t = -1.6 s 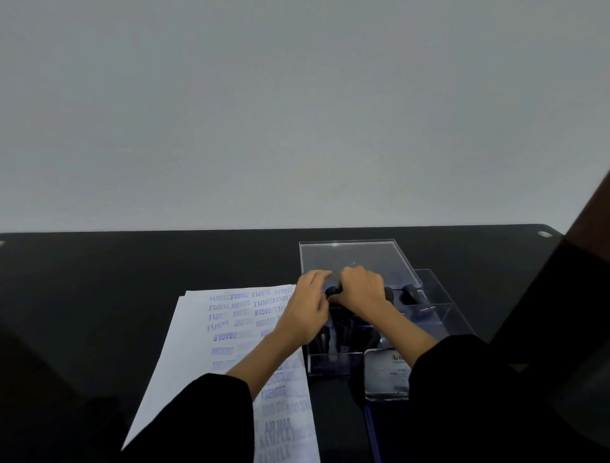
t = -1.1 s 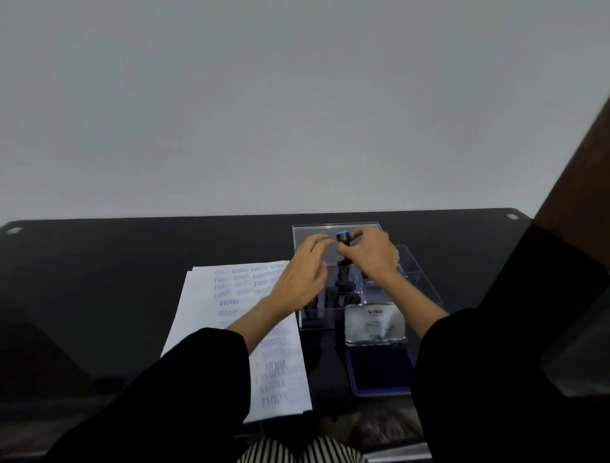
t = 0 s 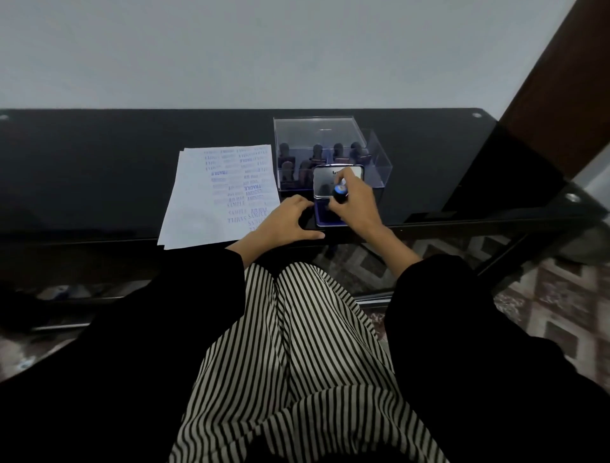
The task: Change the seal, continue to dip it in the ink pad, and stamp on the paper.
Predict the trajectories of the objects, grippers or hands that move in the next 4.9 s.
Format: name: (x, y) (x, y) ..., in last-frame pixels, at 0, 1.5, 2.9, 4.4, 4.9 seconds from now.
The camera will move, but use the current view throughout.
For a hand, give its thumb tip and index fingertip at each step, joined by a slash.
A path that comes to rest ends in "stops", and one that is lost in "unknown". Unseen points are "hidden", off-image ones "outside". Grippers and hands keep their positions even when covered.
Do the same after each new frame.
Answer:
black rubber stamp with blue label: (340, 196) (330, 202) (331, 200) (214, 195) (214, 196)
left hand: (324, 234)/(314, 201) (326, 224)/(313, 202) (324, 226)/(314, 201) (197, 201)/(200, 186) (197, 200)/(200, 186)
right hand: (333, 201)/(338, 188) (329, 201)/(328, 194) (326, 198)/(333, 195) (207, 192)/(215, 186) (209, 193)/(214, 189)

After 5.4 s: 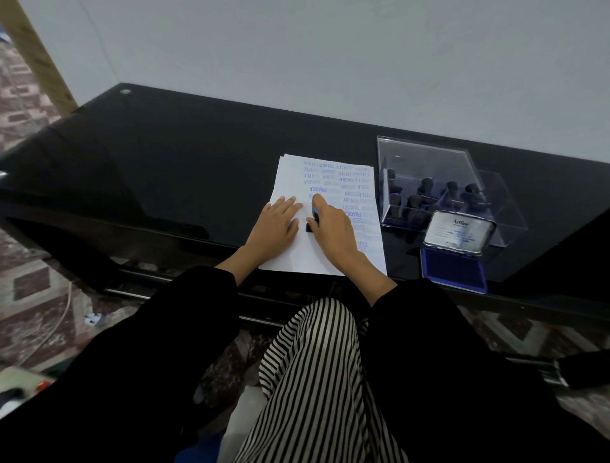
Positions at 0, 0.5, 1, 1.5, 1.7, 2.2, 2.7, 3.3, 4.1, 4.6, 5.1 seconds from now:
black rubber stamp with blue label: (315, 220) (315, 219) (339, 207) (420, 214) (452, 230) (480, 256) (469, 256) (465, 252) (470, 261) (468, 256) (463, 245)
left hand: (294, 216)/(298, 200) (294, 216)/(298, 200) (293, 214)/(299, 201) (399, 234)/(392, 217) (407, 233)/(391, 216) (442, 274)/(423, 241) (440, 280)/(426, 244) (442, 278)/(430, 243) (441, 278)/(428, 240) (440, 277)/(428, 241) (434, 274)/(432, 238)
right hand: (311, 215)/(318, 213) (311, 216)/(319, 213) (332, 201)/(342, 202) (409, 210)/(418, 211) (439, 224)/(451, 227) (465, 252)/(475, 252) (461, 253)/(468, 250) (458, 252)/(463, 246) (459, 258)/(469, 257) (458, 254)/(466, 250) (455, 244)/(462, 241)

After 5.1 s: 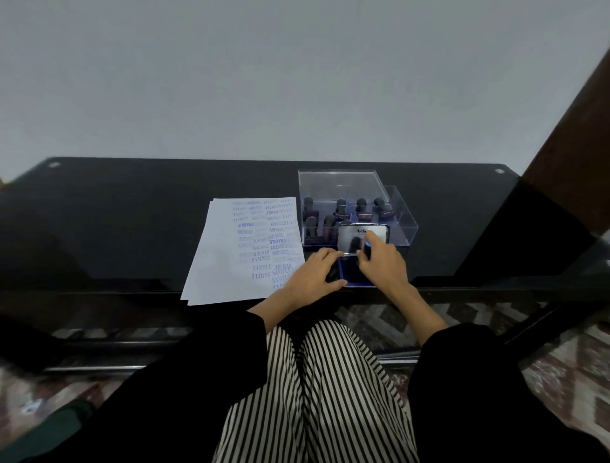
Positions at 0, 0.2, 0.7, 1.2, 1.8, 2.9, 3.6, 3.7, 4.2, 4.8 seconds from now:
black rubber stamp with blue label: (366, 250) (340, 238) (255, 246) (243, 257) (243, 256) (243, 258) (243, 259) (243, 258) (298, 233) (366, 246)
left hand: (347, 279)/(342, 249) (309, 251)/(312, 236) (225, 249)/(232, 236) (217, 261)/(226, 241) (219, 260)/(226, 241) (219, 261)/(226, 242) (220, 262)/(227, 242) (219, 261)/(226, 243) (234, 253)/(242, 242) (341, 276)/(340, 252)
right hand: (359, 251)/(365, 246) (332, 236)/(339, 234) (246, 243)/(253, 240) (238, 253)/(244, 252) (243, 252)/(244, 250) (245, 255)/(245, 253) (245, 256)/(245, 254) (243, 253)/(245, 252) (289, 226)/(297, 230) (355, 241)/(361, 240)

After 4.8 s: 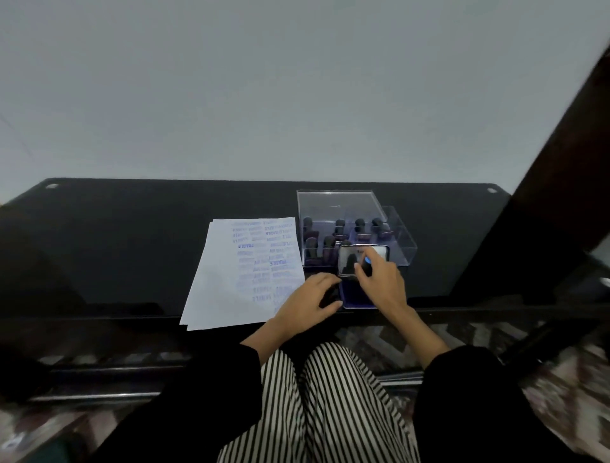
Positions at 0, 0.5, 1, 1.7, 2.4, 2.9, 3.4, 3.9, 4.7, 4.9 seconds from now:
black rubber stamp with blue label: (367, 267) (362, 278) (361, 282) (360, 277) (363, 282) (361, 273) (361, 283) (361, 278) (361, 275) (355, 267)
left hand: (343, 299)/(342, 274) (353, 308)/(344, 274) (352, 306)/(342, 274) (353, 307)/(341, 272) (353, 305)/(341, 272) (353, 305)/(341, 271) (353, 305)/(339, 271) (353, 306)/(340, 273) (353, 307)/(341, 274) (328, 295)/(327, 271)
right hand: (356, 263)/(362, 261) (355, 272)/(361, 271) (358, 278)/(362, 278) (357, 272)/(361, 271) (358, 282)/(362, 281) (355, 271)/(361, 271) (356, 284)/(362, 284) (355, 276)/(362, 275) (355, 273)/(360, 271) (351, 262)/(356, 262)

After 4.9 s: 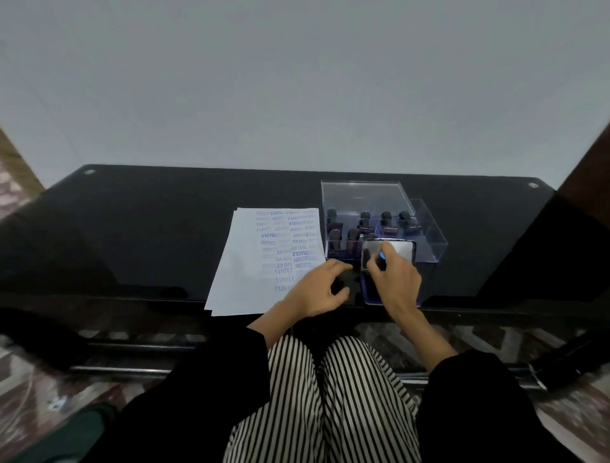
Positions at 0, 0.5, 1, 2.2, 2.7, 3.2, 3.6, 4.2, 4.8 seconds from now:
black rubber stamp with blue label: (380, 262) (277, 267) (266, 277) (267, 281) (268, 279) (268, 276) (313, 248) (383, 269) (382, 278)
left hand: (351, 288)/(351, 264) (249, 267)/(247, 251) (247, 273)/(246, 251) (245, 273)/(246, 251) (247, 273)/(246, 252) (244, 275)/(246, 252) (247, 269)/(250, 251) (347, 287)/(342, 264) (380, 305)/(359, 265)
right hand: (375, 256)/(381, 256) (270, 257)/(278, 262) (264, 265)/(270, 267) (267, 288)/(267, 280) (266, 284)/(267, 278) (266, 269)/(270, 269) (303, 239)/(314, 248) (374, 261)/(381, 264) (377, 269)/(383, 271)

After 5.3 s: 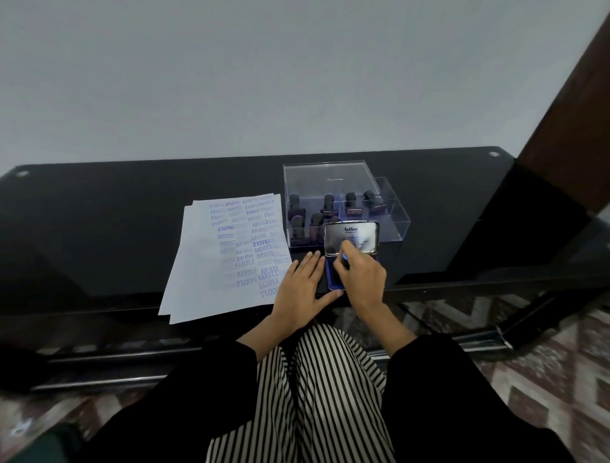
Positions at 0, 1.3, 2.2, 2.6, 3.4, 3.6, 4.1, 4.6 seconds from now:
black rubber stamp with blue label: (345, 263) (347, 263) (347, 257) (346, 252) (228, 270) (225, 272) stops
left hand: (343, 291)/(322, 252) (343, 290)/(323, 252) (340, 285)/(322, 250) (337, 284)/(321, 250) (206, 271)/(204, 250) stops
right hand: (338, 264)/(344, 260) (342, 263)/(348, 263) (341, 256)/(346, 256) (341, 249)/(347, 249) (223, 262)/(229, 265) (219, 263)/(226, 266) (222, 281)/(223, 279) (220, 276)/(223, 274)

